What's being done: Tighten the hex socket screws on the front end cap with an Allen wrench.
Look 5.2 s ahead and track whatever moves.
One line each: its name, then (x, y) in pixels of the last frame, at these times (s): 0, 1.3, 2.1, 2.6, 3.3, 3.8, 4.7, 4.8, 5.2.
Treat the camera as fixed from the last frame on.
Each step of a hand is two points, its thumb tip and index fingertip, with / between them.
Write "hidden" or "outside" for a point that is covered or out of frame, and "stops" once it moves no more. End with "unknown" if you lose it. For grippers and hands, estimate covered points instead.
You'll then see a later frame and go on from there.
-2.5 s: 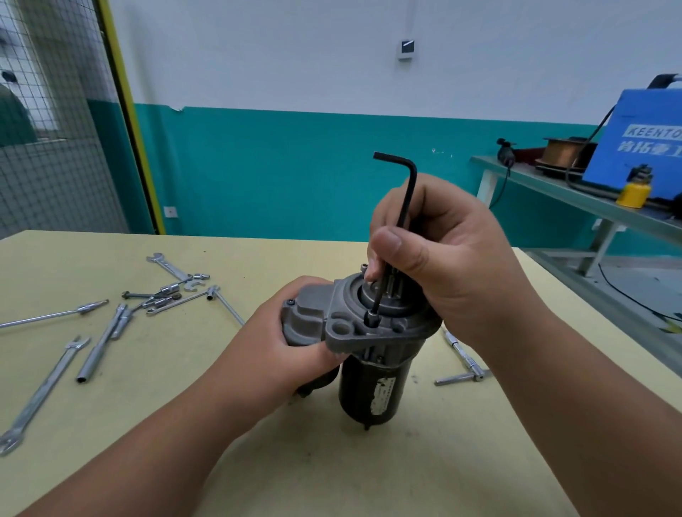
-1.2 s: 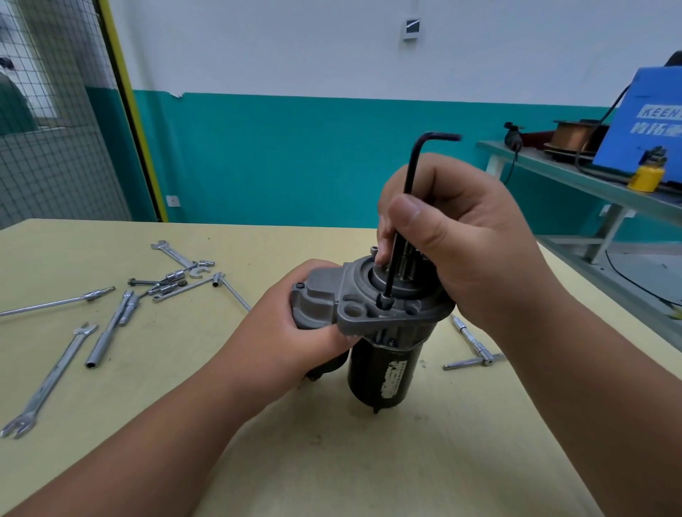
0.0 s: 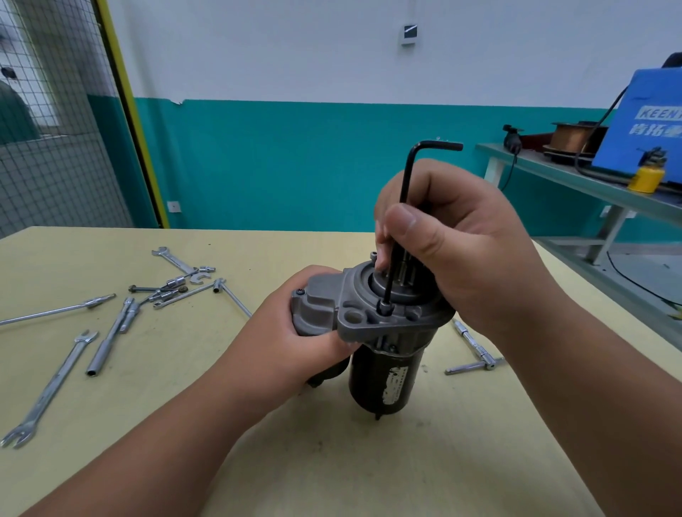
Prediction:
right hand: (386, 206)/(388, 229) (404, 200)/(367, 211) (412, 194)/(359, 200) (409, 199)/(376, 206) (391, 198)/(372, 223) (406, 205)/(376, 224) (386, 212)/(387, 227) (384, 212)/(379, 223) (397, 206)/(385, 230)

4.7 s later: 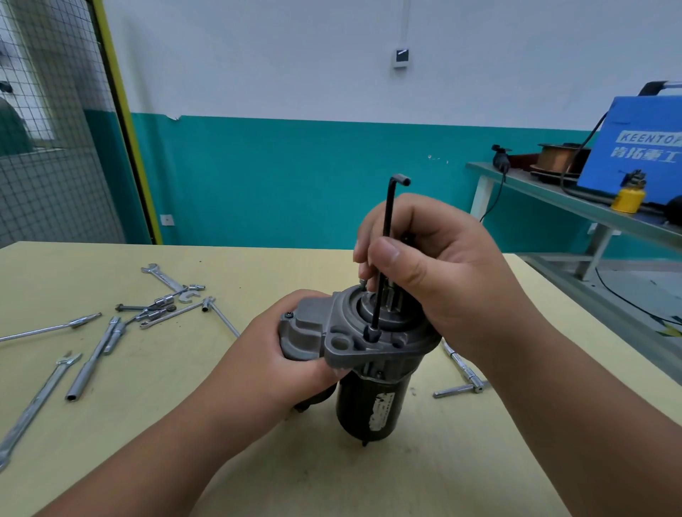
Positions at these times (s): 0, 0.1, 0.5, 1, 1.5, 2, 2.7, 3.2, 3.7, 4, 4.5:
right hand: (368, 242)/(371, 255) (368, 242)/(363, 252) (379, 237)/(369, 258) (377, 237)/(368, 258) (375, 234)/(363, 256) (372, 240)/(366, 265) (375, 261)/(364, 259) (365, 250)/(363, 260) (373, 245)/(366, 254) (380, 239)/(365, 257) (385, 233)/(364, 257)

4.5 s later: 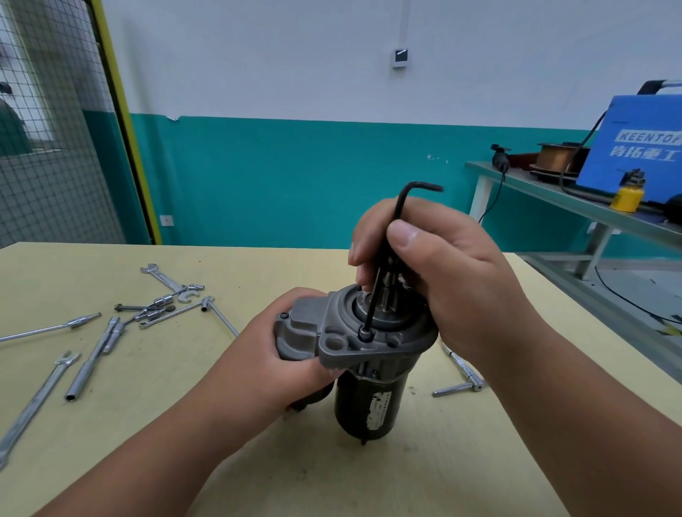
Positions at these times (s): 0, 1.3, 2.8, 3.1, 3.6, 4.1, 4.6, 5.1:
right hand: (383, 232)/(362, 255) (382, 244)/(358, 252) (389, 239)/(357, 252) (371, 239)/(362, 255) (366, 239)/(366, 254) (381, 263)/(367, 257) (374, 237)/(361, 255) (368, 233)/(358, 260)

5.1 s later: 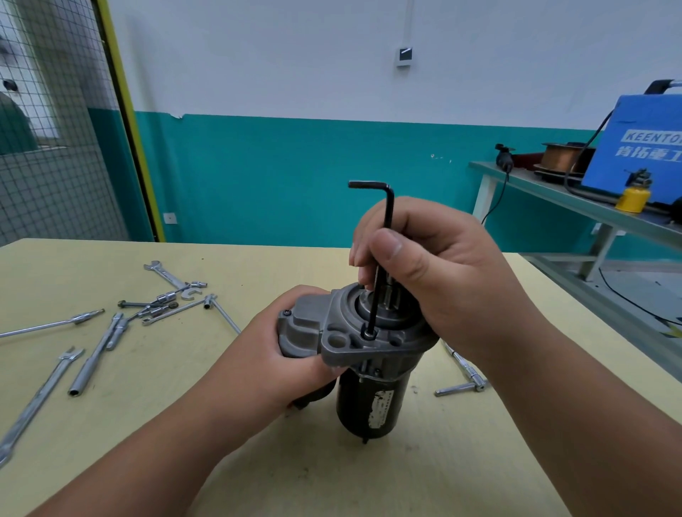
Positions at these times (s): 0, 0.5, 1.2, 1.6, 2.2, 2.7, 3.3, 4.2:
right hand: (373, 230)/(362, 257) (366, 241)/(364, 255) (388, 234)/(362, 250) (385, 239)/(362, 255) (385, 237)/(362, 254) (388, 237)/(364, 252) (375, 234)/(367, 254) (377, 237)/(363, 257)

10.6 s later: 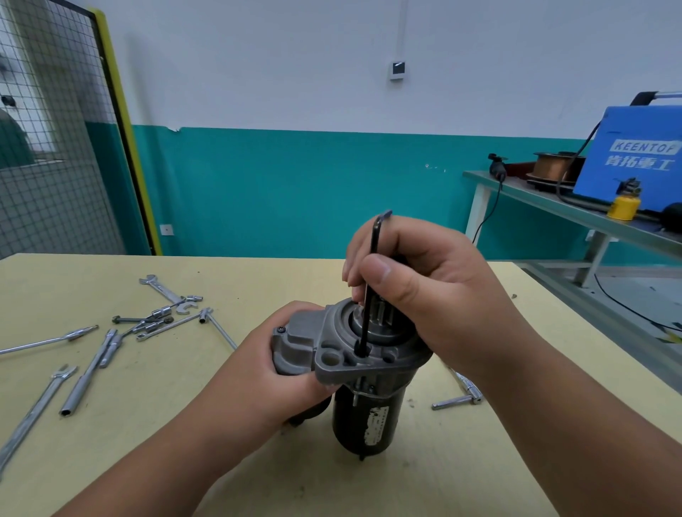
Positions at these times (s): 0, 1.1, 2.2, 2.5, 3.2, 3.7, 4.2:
right hand: (361, 261)/(357, 281) (371, 261)/(351, 282) (357, 260)/(355, 280) (357, 266)/(364, 286) (369, 254)/(341, 271) (364, 266)/(357, 263) (355, 272)/(343, 241)

